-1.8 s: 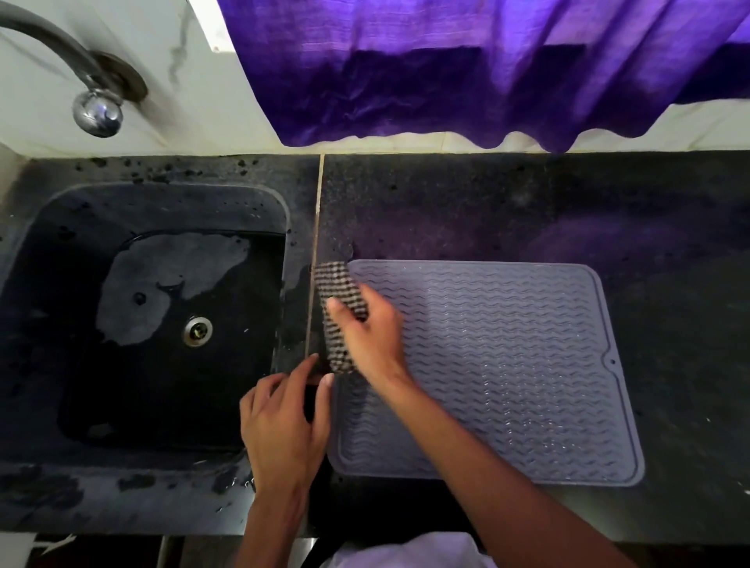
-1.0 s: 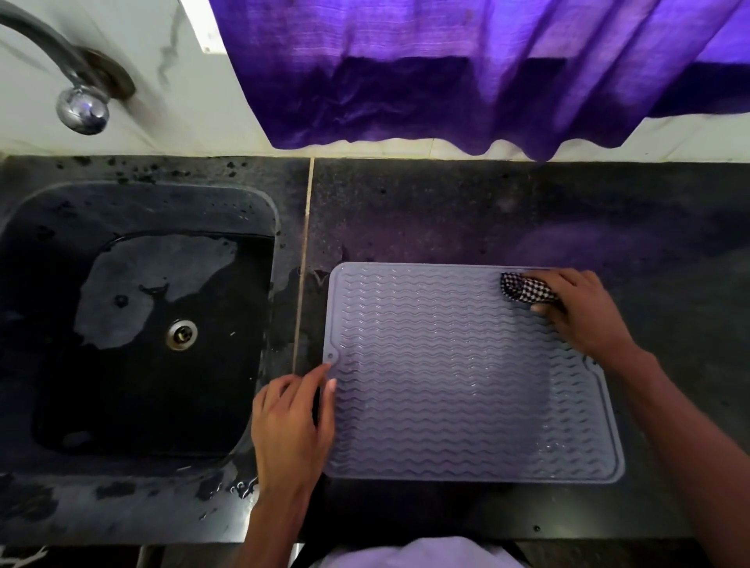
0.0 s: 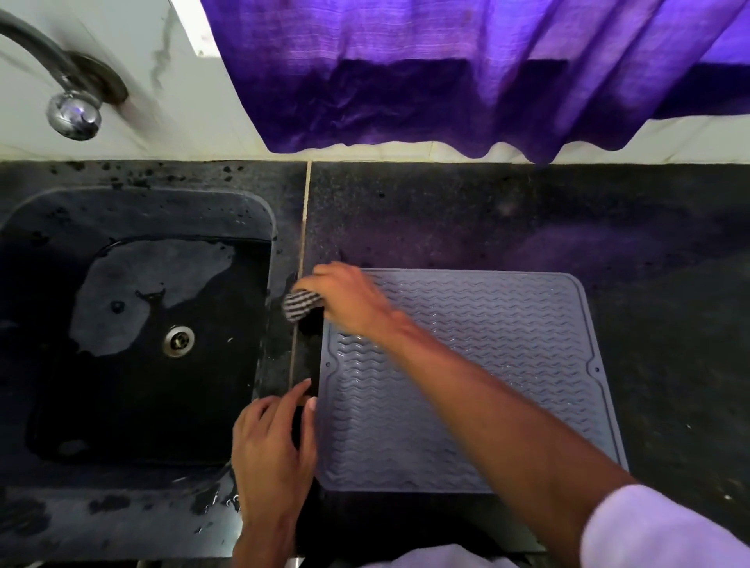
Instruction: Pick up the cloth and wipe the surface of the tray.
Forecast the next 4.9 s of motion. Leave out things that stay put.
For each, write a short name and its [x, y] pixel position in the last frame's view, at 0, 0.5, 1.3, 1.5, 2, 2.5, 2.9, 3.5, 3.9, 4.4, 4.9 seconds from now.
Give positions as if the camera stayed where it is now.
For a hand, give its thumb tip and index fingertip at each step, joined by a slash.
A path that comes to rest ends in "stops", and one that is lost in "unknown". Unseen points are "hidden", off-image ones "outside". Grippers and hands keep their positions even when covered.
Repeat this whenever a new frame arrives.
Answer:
black and white checkered cloth: [305, 303] [533, 278] [321, 301] [357, 248] [297, 330] [300, 314] [353, 290] [337, 281] [333, 367] [328, 503] [394, 399]
left hand: [308, 403]/[302, 387] [324, 391]/[322, 375] [347, 387]/[336, 368] [345, 387]/[333, 365] [292, 397]/[288, 384] [260, 415]/[259, 396] [256, 431]/[254, 407] [242, 456]/[243, 430] [257, 470]/[256, 440] [250, 442]/[252, 416] [360, 419]/[345, 385]
right hand: [328, 309]/[300, 296] [549, 296]/[533, 270] [334, 310]/[311, 291] [361, 263]/[360, 235] [287, 314]/[289, 307] [303, 333]/[306, 309] [350, 297]/[362, 275] [334, 274]/[340, 260] [332, 365]/[330, 336] [306, 478]/[308, 460] [404, 416]/[385, 393]

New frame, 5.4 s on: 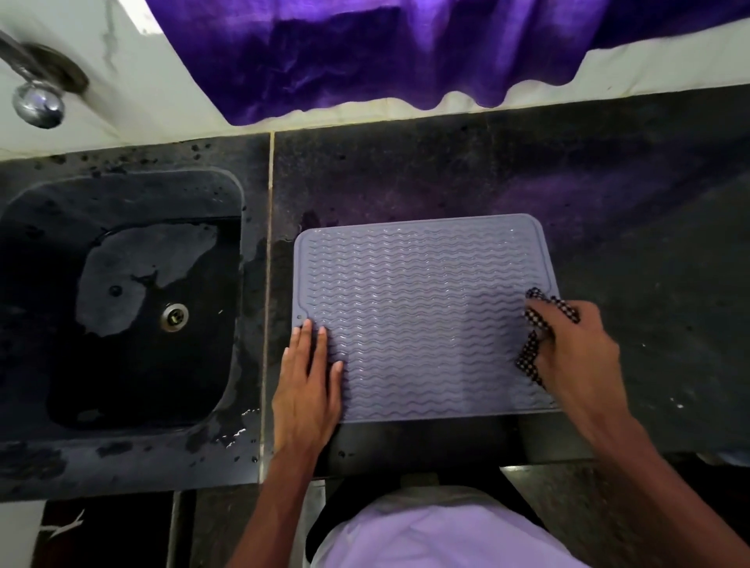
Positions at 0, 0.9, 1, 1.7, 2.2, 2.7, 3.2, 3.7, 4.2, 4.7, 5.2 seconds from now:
black and white checkered cloth: [541, 328] [563, 348] [567, 336] [459, 356] [517, 344] [511, 359] [417, 371] [562, 328] [453, 360] [419, 337] [348, 364]
left hand: [333, 362]/[319, 332] [321, 349]/[313, 321] [320, 348]/[313, 319] [316, 344]/[306, 323] [317, 343]/[304, 323] [317, 339]/[305, 322] [318, 339]/[305, 322] [316, 339]/[305, 322] [310, 334]/[306, 320] [292, 324]/[305, 318] [271, 304]/[293, 290]
right hand: [535, 352]/[527, 304] [582, 377]/[574, 327] [580, 364]/[576, 316] [488, 372]/[455, 341] [548, 376]/[521, 322] [506, 385]/[517, 340] [422, 385]/[421, 358] [543, 327]/[552, 315] [478, 386]/[458, 350] [434, 362]/[419, 320] [356, 390]/[347, 362]

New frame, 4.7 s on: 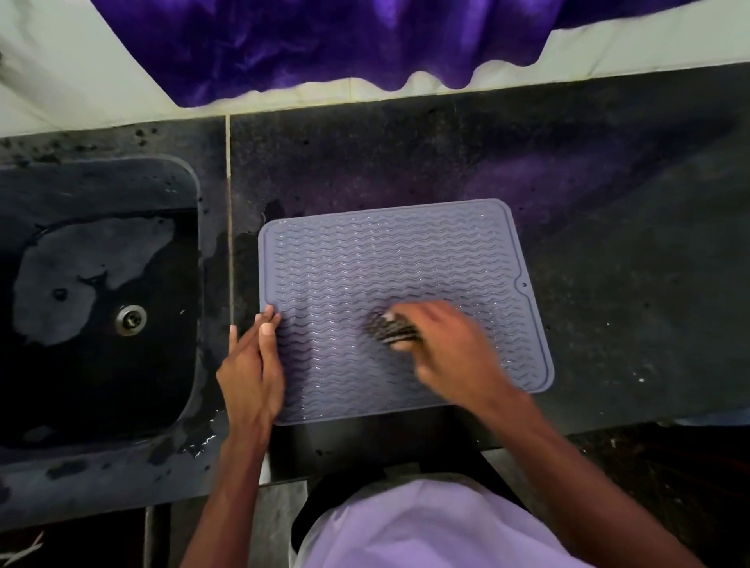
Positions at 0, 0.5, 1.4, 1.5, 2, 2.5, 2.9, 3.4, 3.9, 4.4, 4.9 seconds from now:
black and white checkered cloth: [394, 329] [322, 361] [353, 362] [277, 380] [491, 337] [338, 372] [320, 384] [382, 406] [255, 436] [310, 404] [396, 318]
left hand: [259, 323]/[274, 315] [235, 304]/[259, 286] [217, 301]/[237, 273] [218, 298]/[237, 270] [228, 292]/[238, 264] [238, 295]/[246, 265] [250, 333]/[256, 308] [249, 345]/[252, 318] [224, 316]/[232, 279] [231, 329]/[234, 290] [265, 323]/[263, 307]
right hand: [410, 354]/[393, 312] [332, 387]/[320, 359] [350, 375]/[360, 351] [272, 391]/[280, 368] [457, 348]/[489, 312] [323, 385]/[347, 346] [292, 407]/[307, 362] [412, 420]/[369, 396] [293, 442]/[236, 419] [332, 441]/[298, 404] [379, 333]/[380, 296]

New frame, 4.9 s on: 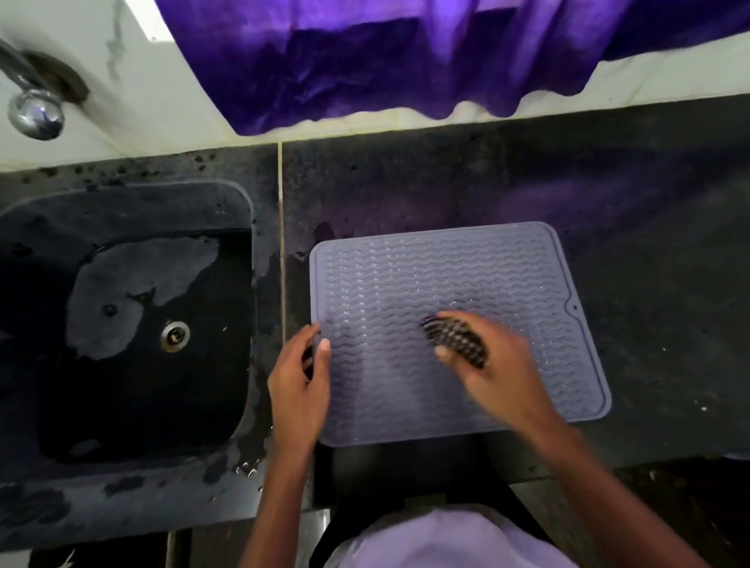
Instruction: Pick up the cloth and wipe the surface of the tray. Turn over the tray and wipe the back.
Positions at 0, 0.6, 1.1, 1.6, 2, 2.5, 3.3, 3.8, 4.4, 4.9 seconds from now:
black and white checkered cloth: [456, 340] [512, 269] [449, 294] [579, 330] [578, 346] [559, 353] [444, 248] [574, 116] outside [645, 39]
grey ribbed silicone tray: [452, 331] [452, 331] [457, 330] [449, 335] [452, 335] [453, 334] [458, 332] [534, 304] [555, 253] outside
left hand: [323, 342]/[319, 326] [332, 318]/[320, 301] [335, 300]/[338, 310] [315, 315]/[320, 323] [320, 307]/[320, 321] [326, 307]/[324, 314] [320, 308]/[321, 315] [481, 196]/[482, 208] [692, 63]/[678, 45] unknown
right hand: [438, 355]/[438, 317] [499, 275]/[516, 255] [430, 292]/[443, 266] [566, 308]/[577, 291] [564, 323]/[575, 304] [544, 324]/[553, 310] [433, 250]/[446, 222] [553, 167]/[523, 105] [707, 63]/outside unknown

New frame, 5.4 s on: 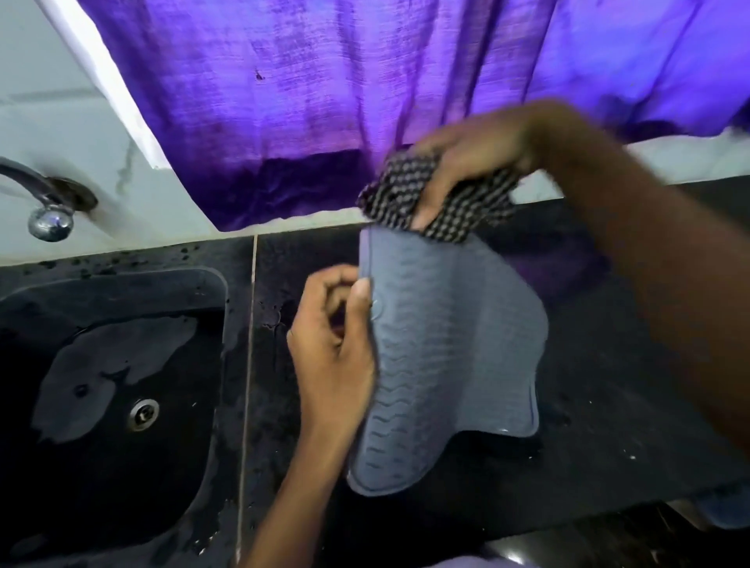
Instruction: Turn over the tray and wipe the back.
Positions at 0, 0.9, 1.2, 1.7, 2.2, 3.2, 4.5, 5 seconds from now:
black and white checkered cloth: [438, 197] [494, 368] [516, 416] [466, 396] [326, 341] [310, 344] [280, 340] [322, 335]
grey ribbed silicone tray: [443, 345] [400, 368] [396, 390] [401, 396] stops
left hand: [364, 282]/[371, 277] [301, 389]/[290, 392] [293, 443]/[290, 451] [292, 426]/[265, 431] [302, 381]/[288, 359] [295, 385]/[291, 365] [291, 396]/[287, 378] [291, 394]/[287, 379]
right hand: [439, 224]/[421, 218] [469, 367]/[478, 356] [491, 421]/[496, 395] [452, 371]/[453, 361] [329, 347]/[310, 331] [326, 342]/[300, 333] [296, 336]/[280, 331] [342, 337]/[310, 321]

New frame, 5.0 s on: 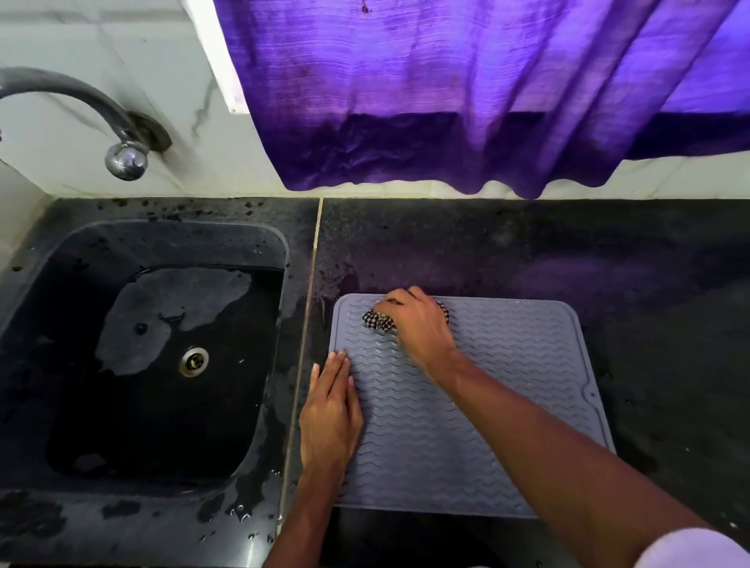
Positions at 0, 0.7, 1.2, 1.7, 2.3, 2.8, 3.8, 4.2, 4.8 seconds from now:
black and white checkered cloth: [384, 319] [456, 307] [499, 307] [538, 311] [526, 337] [475, 327] [369, 316] [350, 320] [383, 318]
left hand: [347, 377]/[343, 360] [348, 378]/[345, 361] [348, 378]/[344, 360] [349, 377]/[343, 359] [349, 378]/[343, 359] [363, 385]/[355, 358] [362, 384]/[356, 358] [361, 383]/[355, 357] [355, 383]/[353, 356]
right hand: [406, 324]/[374, 302] [480, 315]/[454, 293] [526, 327]/[501, 296] [561, 332]/[536, 308] [542, 349]/[522, 328] [496, 338]/[472, 316] [383, 312]/[372, 300] [370, 318]/[352, 300] [407, 318]/[385, 298]

